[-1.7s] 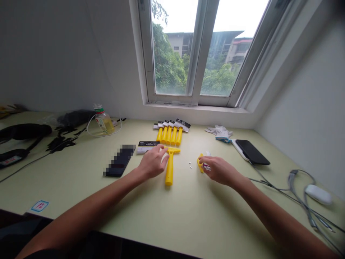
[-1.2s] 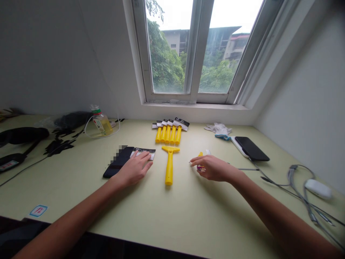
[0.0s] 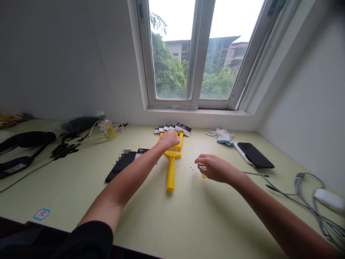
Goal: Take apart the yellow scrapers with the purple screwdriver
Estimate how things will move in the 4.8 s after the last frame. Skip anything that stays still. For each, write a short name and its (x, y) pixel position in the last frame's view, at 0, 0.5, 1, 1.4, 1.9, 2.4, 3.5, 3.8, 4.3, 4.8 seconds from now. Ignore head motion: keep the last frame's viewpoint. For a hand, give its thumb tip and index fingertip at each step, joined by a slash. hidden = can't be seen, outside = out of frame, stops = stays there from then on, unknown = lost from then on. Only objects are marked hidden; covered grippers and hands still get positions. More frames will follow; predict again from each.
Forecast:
purple screwdriver: (202, 167) (217, 155) (210, 138) (217, 143) (229, 149) (230, 150) (279, 143) (273, 144) (267, 145) (264, 146)
yellow scraper with blade: (181, 138) (186, 140) (178, 153) (181, 152) (190, 152) (197, 144) (237, 120) (232, 123) (226, 128) (223, 130)
black and white packaging card: (184, 129) (188, 130) (186, 137) (186, 136) (192, 136) (200, 157) (145, 155) (146, 155) (146, 159) (149, 159)
left hand: (179, 138)/(176, 138) (189, 141)/(186, 135) (181, 161)/(176, 145) (188, 163)/(180, 145) (190, 156)/(181, 145) (188, 152)/(188, 152) (141, 151)/(139, 150) (142, 150)/(139, 150) (137, 153)/(138, 149) (145, 167)/(153, 157)
right hand: (200, 167)/(196, 168) (207, 156)/(214, 160) (200, 141)/(201, 144) (195, 140)/(204, 146) (204, 136)/(206, 137) (208, 130)/(213, 134) (266, 109)/(278, 113) (256, 112)/(268, 116) (248, 115)/(257, 117) (243, 116)/(249, 118)

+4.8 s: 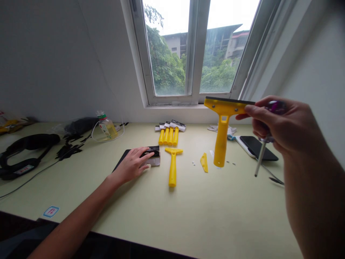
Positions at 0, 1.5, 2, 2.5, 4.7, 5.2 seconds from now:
purple screwdriver: (266, 139) (237, 143) (253, 142) (275, 140) (279, 134) (274, 135)
yellow scraper with blade: (223, 124) (201, 144) (189, 156) (198, 208) (185, 205) (185, 205)
left hand: (148, 165)/(154, 154) (179, 180)/(174, 153) (203, 165)/(196, 158) (186, 215)/(185, 208) unknown
right hand: (244, 109)/(250, 111) (212, 122)/(215, 128) unknown

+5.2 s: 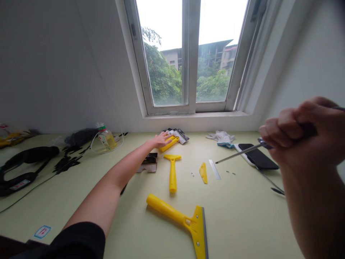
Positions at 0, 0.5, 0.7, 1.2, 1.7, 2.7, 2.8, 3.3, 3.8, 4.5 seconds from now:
purple screwdriver: (263, 144) (255, 144) (257, 144) (255, 144) (253, 145) (253, 146) (254, 145) (263, 145) (266, 144) (275, 143)
yellow scraper handle without blade: (172, 173) (172, 173) (172, 173) (173, 171) (175, 163) (176, 160) stops
black and white packaging card: (149, 164) (150, 162) (151, 157) (148, 158) stops
yellow plastic clamp plate: (203, 173) (203, 173) (203, 173) (203, 173) (203, 173) (203, 173) (203, 173) (203, 159) (202, 160) (201, 162)
metal scraper blade: (215, 170) (215, 170) (215, 170) (215, 170) (215, 170) (215, 170) (215, 170) (215, 170) (215, 158) (215, 161)
left hand: (172, 140)/(173, 134) (152, 169)/(159, 159) (153, 164)/(160, 154) (179, 175)/(179, 169) (182, 165)/(183, 159) (195, 175)/(197, 169) (198, 179)/(202, 171) (211, 179)/(213, 171) (222, 178)/(224, 169) (255, 188)/(238, 166)
right hand: (295, 110)/(317, 124) (281, 113)/(302, 125) (283, 115)/(305, 127) (278, 114)/(298, 125) (272, 113)/(292, 126) (272, 113)/(291, 126) (273, 113)/(292, 127) (287, 110)/(307, 127) (293, 111)/(315, 126) (307, 107)/(335, 124)

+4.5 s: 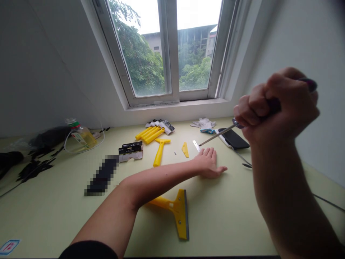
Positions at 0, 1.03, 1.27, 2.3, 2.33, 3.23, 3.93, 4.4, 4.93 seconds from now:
purple screwdriver: (237, 124) (209, 132) (194, 143) (185, 148) (185, 148) (183, 150) (185, 142) (188, 146) (187, 143)
yellow scraper with blade: (168, 205) (167, 206) (173, 188) (173, 182) (172, 182) (173, 183) (173, 183) (172, 184) (171, 181)
left hand: (229, 167)/(216, 150) (161, 211)/(166, 199) (168, 192)/(174, 182) (165, 189)/(176, 179) stops
right hand: (262, 85)/(283, 101) (221, 100)/(239, 109) (204, 113)/(217, 122) (184, 120)/(196, 128) (185, 119)/(197, 128) (183, 124)/(195, 131) (179, 123)/(191, 127) (182, 133)/(196, 134) (176, 122)/(191, 126)

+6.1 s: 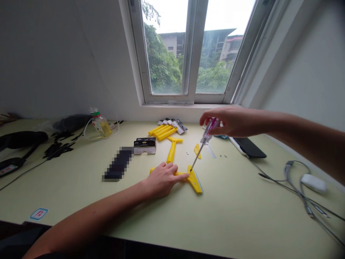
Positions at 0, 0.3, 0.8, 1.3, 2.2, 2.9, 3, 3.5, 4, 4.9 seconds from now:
purple screwdriver: (204, 142) (206, 142) (201, 143) (198, 141) (201, 142) (202, 145) (200, 144) (201, 144) (210, 147) (209, 149)
left hand: (175, 179)/(189, 176) (175, 182)/(190, 177) (197, 166)/(201, 166) (195, 167)/(197, 168) (195, 169)/(195, 170) (196, 169)/(196, 169) (196, 170)/(196, 170) (194, 172)/(197, 171) (187, 170)/(197, 171) (195, 181)/(196, 180)
right hand: (205, 133)/(202, 128) (200, 118)/(200, 122) (201, 130)/(195, 129) (196, 130)/(196, 127) (199, 129)/(201, 129) (200, 135)/(191, 128) (195, 138)/(185, 128) (201, 134)/(197, 130) (213, 132)/(214, 131) (210, 133)/(212, 133)

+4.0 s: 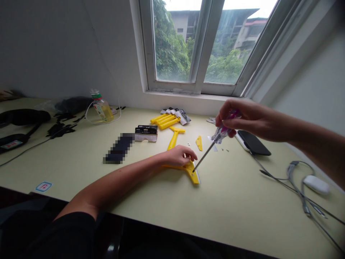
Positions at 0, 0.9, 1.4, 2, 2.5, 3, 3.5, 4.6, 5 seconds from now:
purple screwdriver: (217, 138) (215, 141) (216, 140) (215, 140) (214, 144) (213, 147) (212, 150) (208, 143) (204, 145)
left hand: (187, 160)/(197, 162) (194, 171)/(195, 170) (194, 171)/(195, 169) (193, 171)/(195, 170) (194, 171)/(195, 171) (194, 171)/(195, 170) (196, 179)/(200, 173) (197, 171)/(197, 170) (198, 173)/(196, 170)
right hand: (223, 122)/(223, 121) (219, 123)/(221, 123) (221, 123)/(221, 123) (219, 123)/(221, 123) (214, 129)/(223, 130) unknown

